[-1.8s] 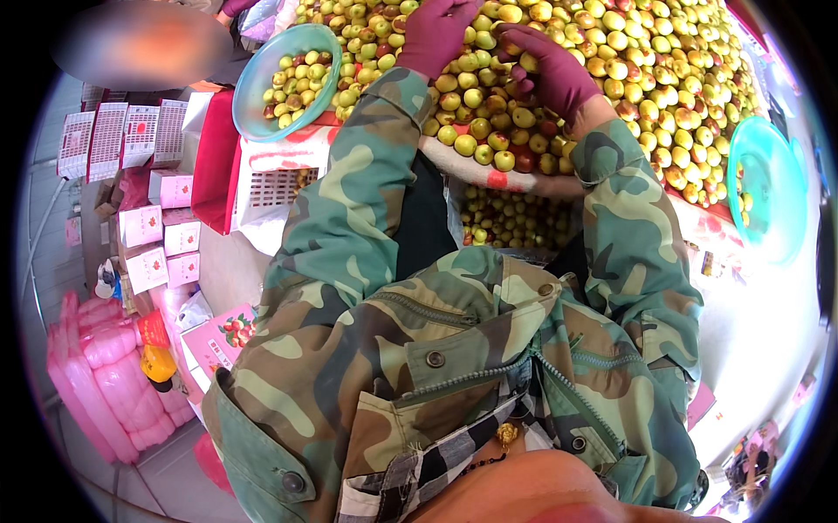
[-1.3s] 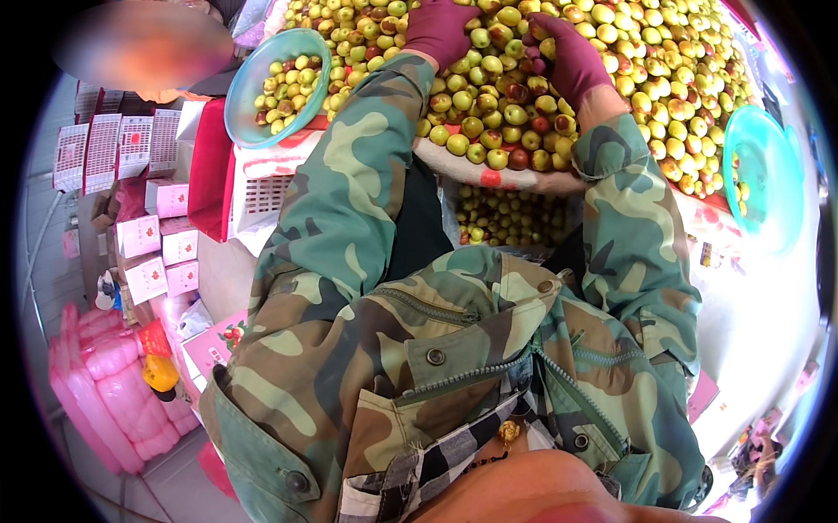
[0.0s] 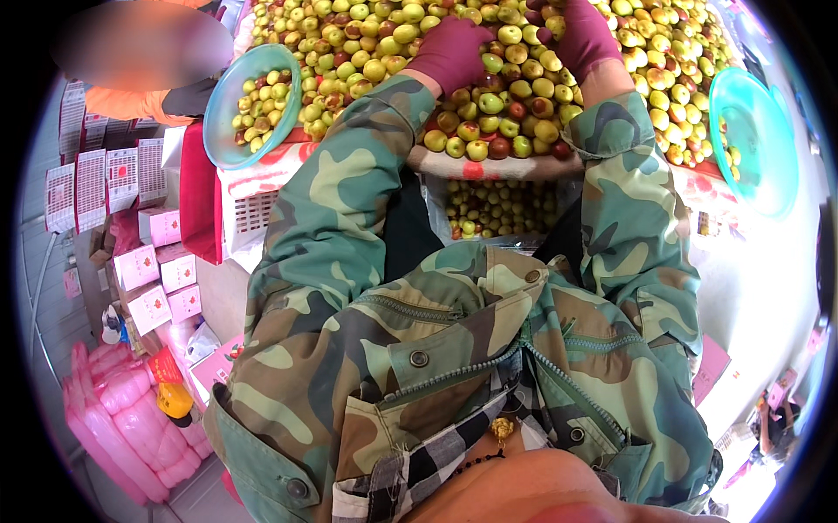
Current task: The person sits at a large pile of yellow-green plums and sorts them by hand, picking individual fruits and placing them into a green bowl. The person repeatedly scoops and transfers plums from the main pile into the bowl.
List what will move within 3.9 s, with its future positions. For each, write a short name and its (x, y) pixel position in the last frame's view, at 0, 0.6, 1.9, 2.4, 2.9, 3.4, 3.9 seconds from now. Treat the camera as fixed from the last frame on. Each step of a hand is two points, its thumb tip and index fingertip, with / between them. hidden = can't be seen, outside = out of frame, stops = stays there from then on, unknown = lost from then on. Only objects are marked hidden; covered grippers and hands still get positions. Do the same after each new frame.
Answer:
yellow-green plum: (555, 26) (575, 20) hidden hidden hidden hidden hidden
yellow plum with brown patch: hidden hidden (382, 25) (437, 24) hidden hidden hidden
left hand: (489, 64)/(488, 31) (531, 79)/(556, 65) (389, 9)/(394, 10) (454, 9)/outside (241, 75)/(251, 59) (452, 36)/(446, 32) (455, 37)/(448, 21)
right hand: outside outside (504, 28)/(509, 22) outside (507, 39)/(514, 23) (576, 35)/(578, 21) (510, 40)/(503, 26)

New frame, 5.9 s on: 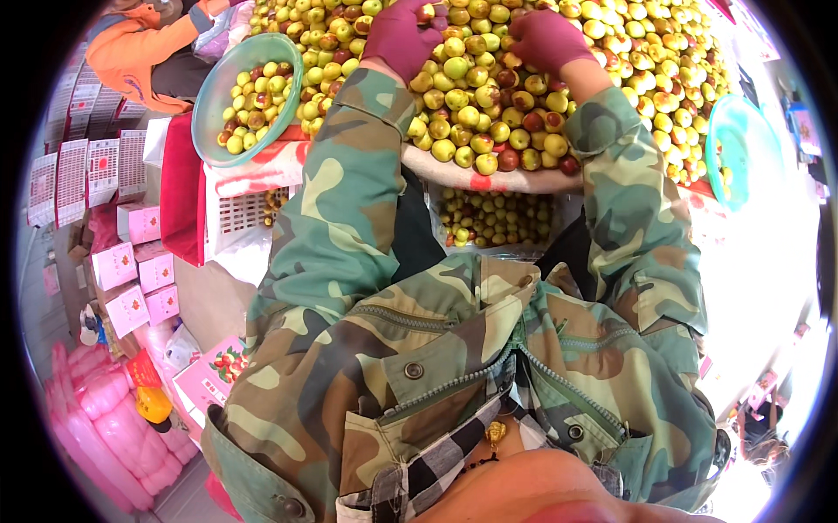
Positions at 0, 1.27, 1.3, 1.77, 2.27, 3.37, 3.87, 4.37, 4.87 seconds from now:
small handful of yellow-green plums: (426, 13) (330, 15) (332, 17) (345, 13) (402, 18) (437, 13) hidden hidden hidden
left hand: (445, 19)/(455, 14) outside/(321, 8) outside/(320, 8) outside/(328, 2) outside/(402, 9) outside (275, 19)/(262, 16) (274, 19)/(283, 11) (370, 124)/(340, 80)
right hand: (510, 38)/(512, 33) (413, 110)/(390, 103) (415, 110)/(391, 102) (517, 20)/(510, 16) outside outside (515, 18)/outside (436, 104)/(395, 85) (402, 137)/(385, 131)

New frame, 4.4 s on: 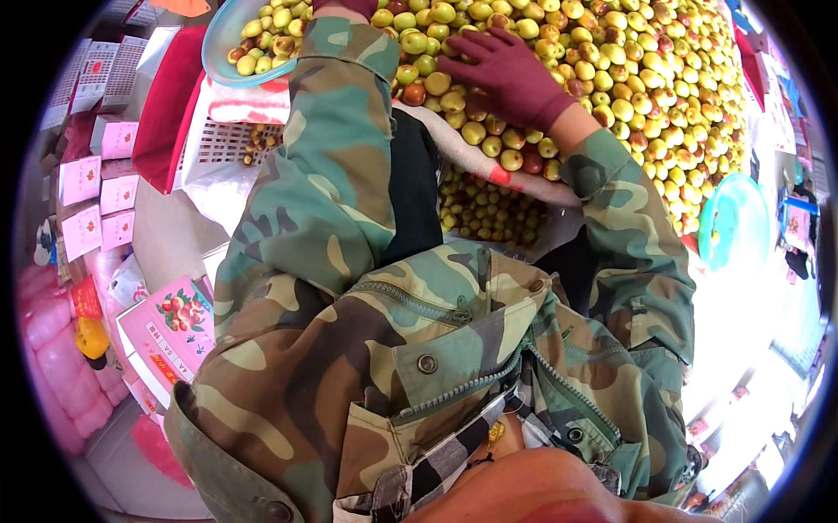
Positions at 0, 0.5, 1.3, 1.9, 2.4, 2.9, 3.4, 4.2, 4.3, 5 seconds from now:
handful of yellow-green plums: hidden hidden hidden hidden hidden hidden (547, 152) (553, 118) (539, 104) (533, 103)
left hand: outside (399, 82)/(383, 29) (508, 165)/(526, 135) (529, 89)/(561, 89) (566, 142)/(575, 137) (565, 133)/(566, 124) (566, 144)/(575, 143) (554, 95)/(578, 103) (523, 69)/(564, 87) (552, 94)/(546, 72)
right hand: (480, 85)/(449, 53) (434, 106)/(419, 95) (560, 107)/(553, 74) (575, 76)/(565, 38) (645, 88)/(653, 75) (573, 158)/(578, 149) (591, 133)/(599, 114) (625, 133)/(633, 114) (615, 154)/(626, 128) (575, 126)/(579, 108)

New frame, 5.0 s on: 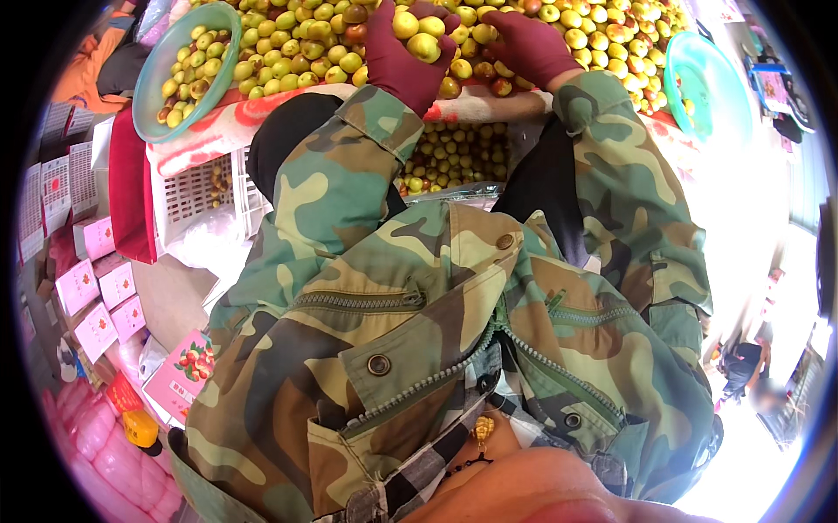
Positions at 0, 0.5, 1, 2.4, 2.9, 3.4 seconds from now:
handful of yellow-green plums: (419, 34) (399, 30) (441, 37) hidden hidden hidden
left hand: (431, 17)/(418, 2) (431, 15)/outside (438, 21)/(460, 10) (161, 76)/(179, 63) (306, 78)/(278, 55) (348, 28)/(331, 18)
right hand: (487, 44)/(483, 26) (453, 40)/(442, 22) outside (450, 24)/(450, 10) (443, 40)/(445, 19) (440, 36)/(441, 14)

